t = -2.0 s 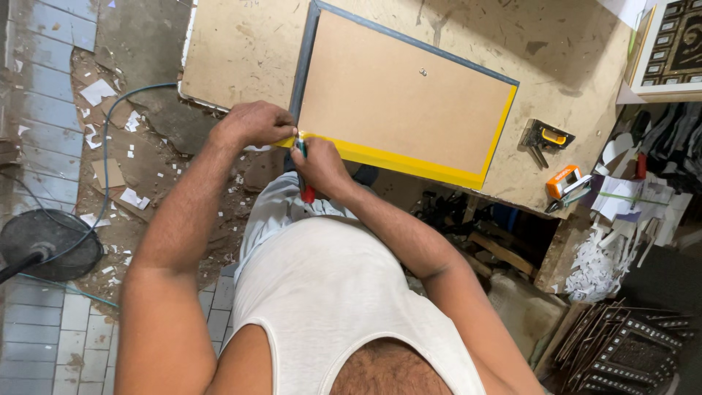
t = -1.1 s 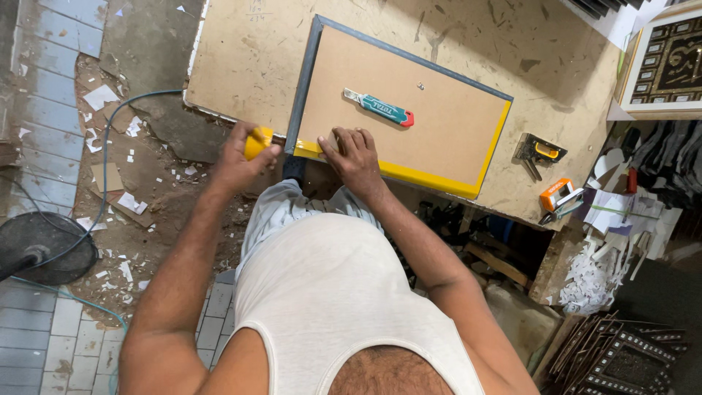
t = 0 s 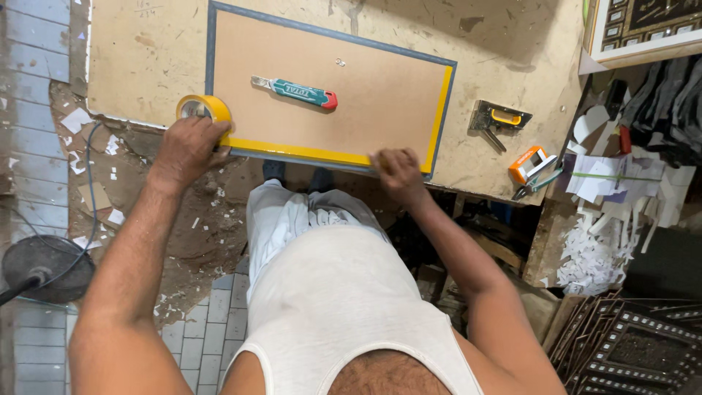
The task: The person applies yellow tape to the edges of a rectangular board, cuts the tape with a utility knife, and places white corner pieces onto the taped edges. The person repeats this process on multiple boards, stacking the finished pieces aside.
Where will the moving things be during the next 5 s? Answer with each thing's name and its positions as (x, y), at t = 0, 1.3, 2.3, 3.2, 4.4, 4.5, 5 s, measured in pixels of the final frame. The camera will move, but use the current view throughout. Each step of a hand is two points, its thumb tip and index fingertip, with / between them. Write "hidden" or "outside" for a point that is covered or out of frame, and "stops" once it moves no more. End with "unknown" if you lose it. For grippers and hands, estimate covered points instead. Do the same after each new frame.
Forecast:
yellow tape roll: (204, 115) (201, 130) (234, 148) (228, 146) (225, 138) (224, 137) (218, 136)
teal and red utility knife: (296, 92) (296, 92) (296, 92) (296, 92) (288, 75) (289, 92) (240, 132)
left hand: (228, 146)/(231, 121) (212, 125)/(200, 105) (244, 139)/(221, 122) (235, 132)/(240, 140) (229, 125)/(233, 132) (229, 126)/(231, 132) (222, 122)/(227, 132)
right hand: (380, 166)/(368, 149) (358, 136)/(363, 116) (251, 36)/(255, 34) outside (296, 99)/(307, 61) (297, 106)/(307, 85) (260, 139)/(260, 125)

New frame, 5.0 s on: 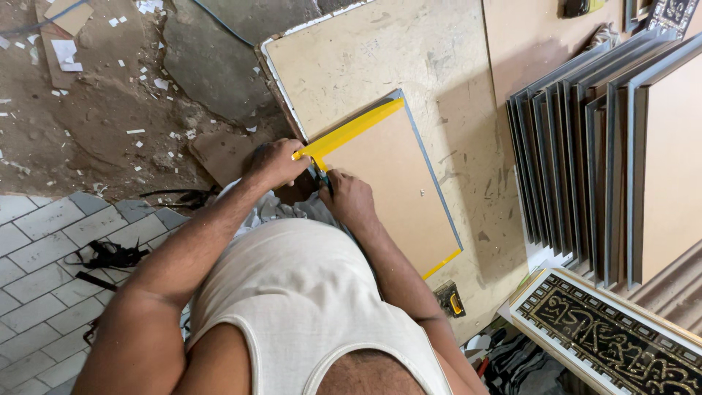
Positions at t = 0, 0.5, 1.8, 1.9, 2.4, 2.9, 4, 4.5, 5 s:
yellow tape roll: (297, 156) (297, 154) (295, 147) (295, 146) (299, 144) (387, 201) (400, 142) (402, 144) (401, 151)
teal and red utility knife: (322, 177) (321, 175) (385, 193) stops
left hand: (314, 154)/(304, 159) (314, 154)/(305, 149) (324, 147)/(307, 127) (325, 147)/(306, 128) (321, 153)/(306, 130) (394, 215)/(397, 197) (400, 147)/(399, 137) stops
right hand: (320, 186)/(328, 177) (319, 183)/(330, 177) (381, 95)/(379, 86) (366, 104)/(360, 93) (336, 156)/(342, 142) (401, 205)/(406, 210) (461, 249)/(457, 255) (453, 243)/(464, 246) (437, 232)/(468, 246)

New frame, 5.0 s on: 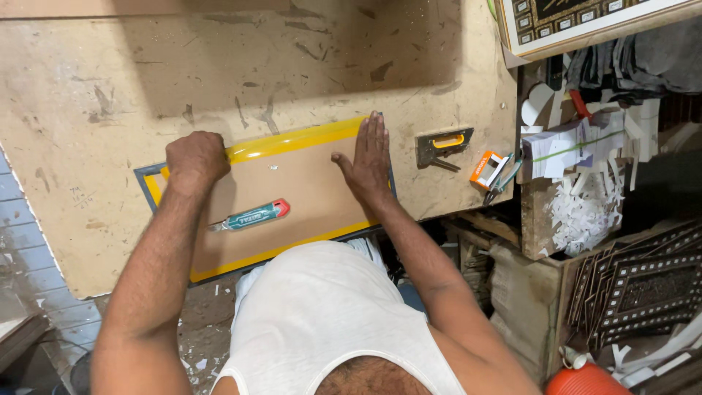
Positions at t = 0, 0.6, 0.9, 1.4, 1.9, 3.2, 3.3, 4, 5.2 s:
yellow tape roll: (225, 157) (106, 190) (147, 174) (153, 168) (151, 166) (139, 169) (142, 167) (91, 161) (92, 162)
teal and red utility knife: (252, 216) (252, 216) (252, 216) (252, 216) (252, 216) (175, 200) (181, 206) (220, 212) (220, 212)
left hand: (219, 159)/(215, 152) (144, 185)/(134, 165) (153, 180)/(156, 170) (154, 178)/(155, 168) (155, 174)/(156, 161) (152, 178)/(150, 164) (151, 179)/(147, 165) (133, 171)/(117, 145) (178, 161)/(169, 158)
right hand: (329, 151)/(367, 112) (336, 145)/(367, 111) (337, 143)/(368, 110) (334, 140)/(368, 106) (117, 228)/(158, 159) (162, 208)/(181, 202) (167, 216)/(186, 211) (192, 200)/(182, 173) (224, 169)/(239, 147)

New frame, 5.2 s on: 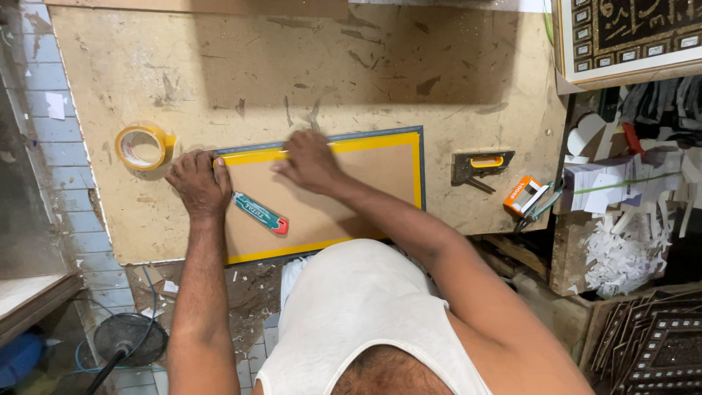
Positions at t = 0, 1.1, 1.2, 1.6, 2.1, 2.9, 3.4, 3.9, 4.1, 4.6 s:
rectangular framed board: (318, 195) (318, 195) (318, 195) (333, 199) (306, 196) (358, 229) (366, 218) (377, 211) (370, 214) (352, 242)
teal and red utility knife: (258, 213) (269, 208) (304, 198) (500, 93) stops
white paper corner piece: hidden hidden hidden (607, 132) (596, 126) (576, 130) (463, 146) (462, 143) (472, 145) (472, 178)
left hand: (223, 154)/(216, 150) (311, 212)/(261, 206) (347, 207)/(297, 198) (402, 246)/(377, 191) (342, 243)/(341, 215) (389, 214)/(388, 196) (465, 172)/(460, 147) (465, 159)/(471, 142) (463, 156)/(468, 139) (468, 193)/(468, 178)
right hand: (264, 167)/(281, 147) (507, 206)/(511, 207) (526, 202)/(530, 203) (577, 152)/(606, 134) (568, 153)/(581, 141) (599, 147)/(595, 145) (463, 156)/(471, 149) (456, 150)/(468, 139) (468, 153)/(490, 146) (460, 186)/(469, 172)

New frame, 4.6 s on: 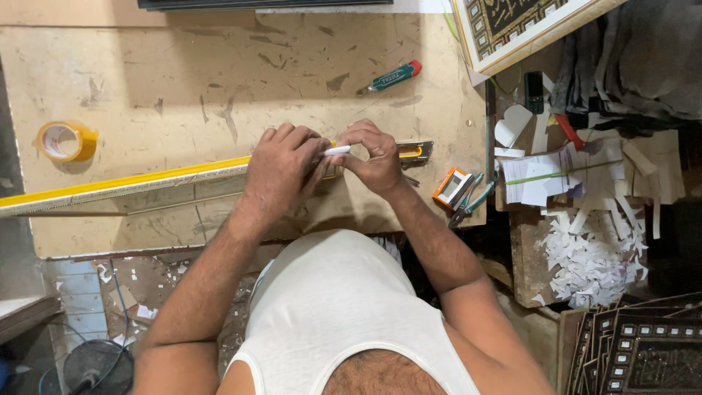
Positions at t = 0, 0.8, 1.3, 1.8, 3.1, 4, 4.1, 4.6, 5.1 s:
rectangular framed board: (165, 192) (213, 213) (212, 211) (210, 214) (193, 235) (291, 221) (285, 223) (283, 219) (83, 299)
metal staple gun with yellow grip: (414, 154) (414, 154) (414, 154) (371, 198) (394, 168) stops
white paper corner piece: (337, 150) (339, 187) (342, 186) (344, 185) (334, 172) (355, 169) (355, 168) hidden hidden
white paper corner piece: hidden hidden hidden hidden hidden (520, 115) (519, 113) (512, 116) (403, 102)
left hand: (328, 162)/(324, 146) (275, 237)/(277, 210) (345, 202)/(338, 184) (346, 201)/(339, 186) (123, 331)/(116, 323) (281, 266)/(261, 249) (282, 265)/(263, 248) (310, 211)/(277, 196) (285, 186)/(243, 170)
right hand: (332, 161)/(341, 148) (349, 195)/(343, 191) (362, 193)/(356, 175) (371, 208)/(381, 202) (327, 213)/(314, 199) (498, 142)/(515, 118) (496, 144)/(510, 131) (502, 137)/(506, 134) (456, 106)/(458, 94)

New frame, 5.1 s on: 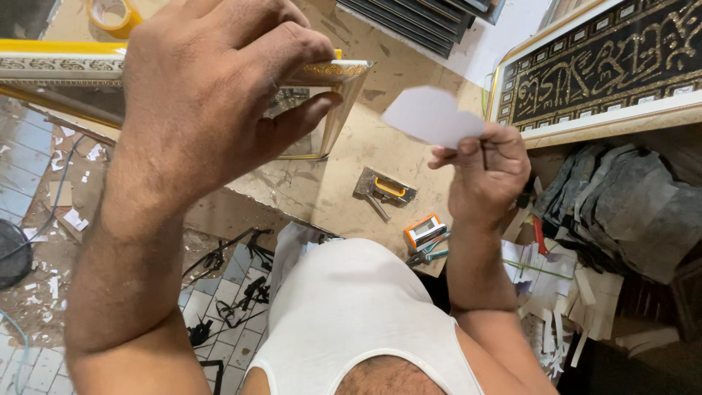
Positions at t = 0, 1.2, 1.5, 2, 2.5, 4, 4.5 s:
rectangular framed board: (121, 82) (194, 195) (239, 222) (220, 146) (227, 152) (228, 155) (217, 153)
metal staple gun with yellow grip: (385, 190) (385, 190) (385, 190) (385, 190) (385, 190) (385, 190) (397, 169)
white paper corner piece: (431, 116) (348, 227) (329, 298) (327, 196) (334, 192) (329, 193) (339, 198)
left hand: (323, 100)/(307, 56) (317, 252)/(323, 213) (182, 308)/(205, 242) (285, 222)/(295, 194) (336, 209)/(329, 190) (218, 188)/(170, 188) (239, 161)/(220, 164)
right hand: (470, 139)/(475, 132) (322, 252)/(348, 206) (329, 324)/(346, 286) (334, 206)/(330, 201) (352, 205)/(344, 189) (330, 219)/(325, 197) (363, 192)/(371, 171)

